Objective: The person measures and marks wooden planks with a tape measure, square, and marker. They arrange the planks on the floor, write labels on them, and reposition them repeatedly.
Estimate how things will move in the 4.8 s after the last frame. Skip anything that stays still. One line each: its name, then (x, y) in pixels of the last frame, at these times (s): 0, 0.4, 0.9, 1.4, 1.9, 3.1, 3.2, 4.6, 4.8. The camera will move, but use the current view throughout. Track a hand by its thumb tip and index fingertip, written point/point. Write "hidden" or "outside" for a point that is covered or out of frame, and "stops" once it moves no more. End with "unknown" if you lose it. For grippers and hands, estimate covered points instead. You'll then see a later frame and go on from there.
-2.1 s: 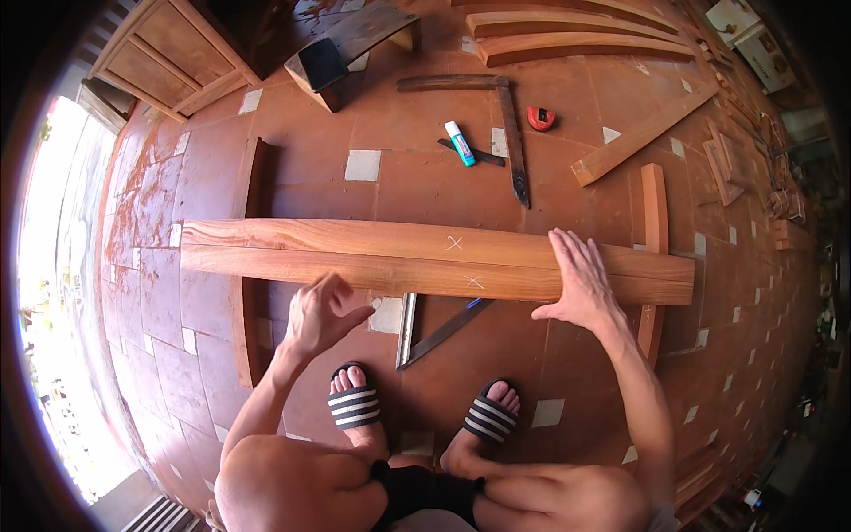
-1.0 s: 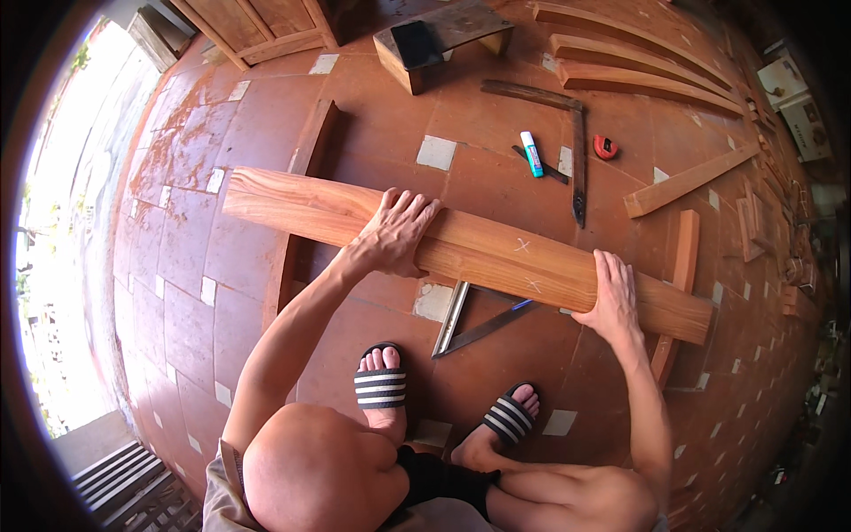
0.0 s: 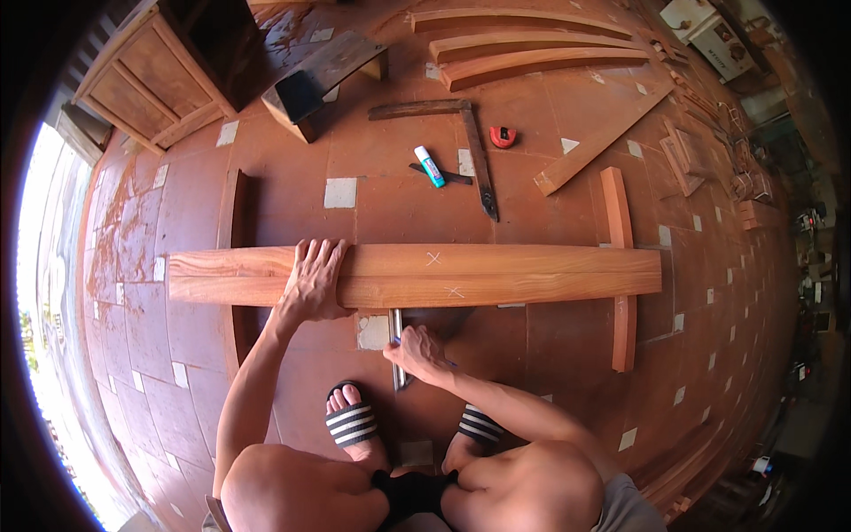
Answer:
metal triangle square: (403, 348) (422, 392) (477, 149) stops
blue pen: (423, 354) (469, 401) (499, 166) (472, 147) (478, 165) stops
left hand: (350, 308)/(344, 240) (352, 310)/(345, 240) (358, 311)/(347, 243) (352, 325)/(347, 253) (345, 315)/(339, 249) (415, 302)/(423, 223) (433, 304)/(442, 227) (431, 240)/(438, 187) (429, 250)/(444, 196)
right hand: (387, 345)/(407, 343) (447, 438)/(461, 425) (472, 178)/(484, 173) (456, 155)/(470, 145) (567, 288)/(576, 278) (408, 514)/(409, 513) (407, 514)/(407, 513) (285, 497)/(279, 501) (286, 496)/(279, 499)

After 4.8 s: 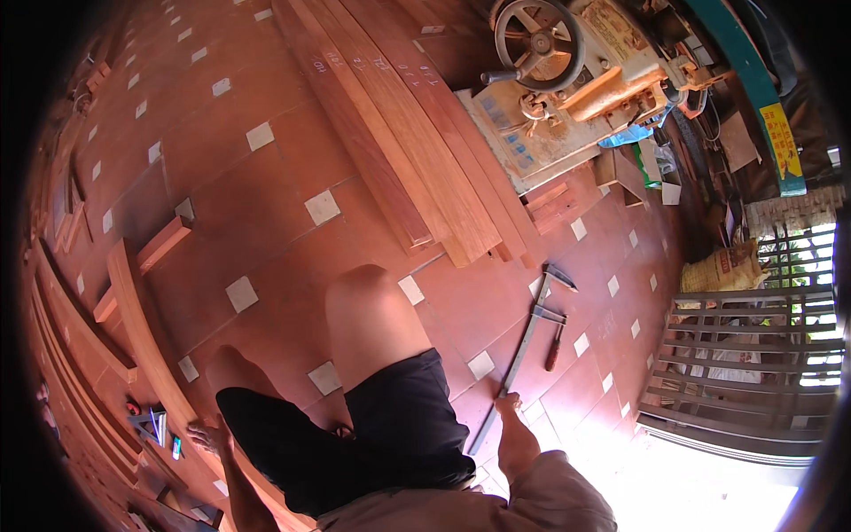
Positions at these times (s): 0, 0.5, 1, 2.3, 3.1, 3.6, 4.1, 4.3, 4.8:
bar clamp with red handle: (532, 332) (537, 329) (477, 246) (317, 358) (280, 401) (276, 407) (274, 398) (256, 406) (249, 414)
left hand: (216, 411)/(184, 422) (225, 416)/(188, 418) (238, 412)/(197, 421) (296, 403)/(307, 398) (189, 413)/(194, 398) (182, 413)/(189, 406) stops
right hand: (492, 401)/(503, 401) (502, 388)/(504, 392) (505, 360)/(513, 365) (338, 357)/(343, 348) (323, 389)/(325, 373) (301, 409)/(302, 389) (279, 412)/(278, 400) (259, 423)/(259, 410) (243, 381)/(233, 372)

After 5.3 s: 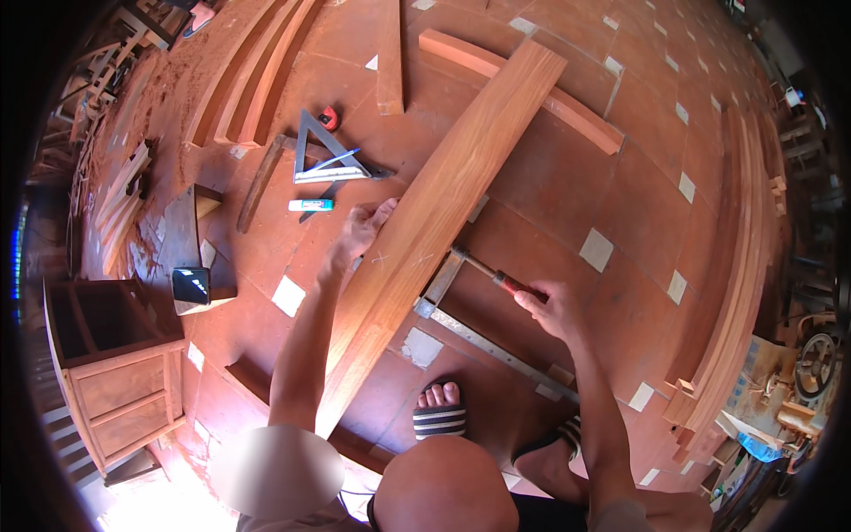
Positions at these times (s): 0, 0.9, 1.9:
left hand: (396, 201)/(401, 214) (430, 234)/(386, 201) (422, 216)/(394, 200)
right hand: (516, 293)/(524, 298) (485, 286)/(508, 284) (471, 281)/(496, 285)

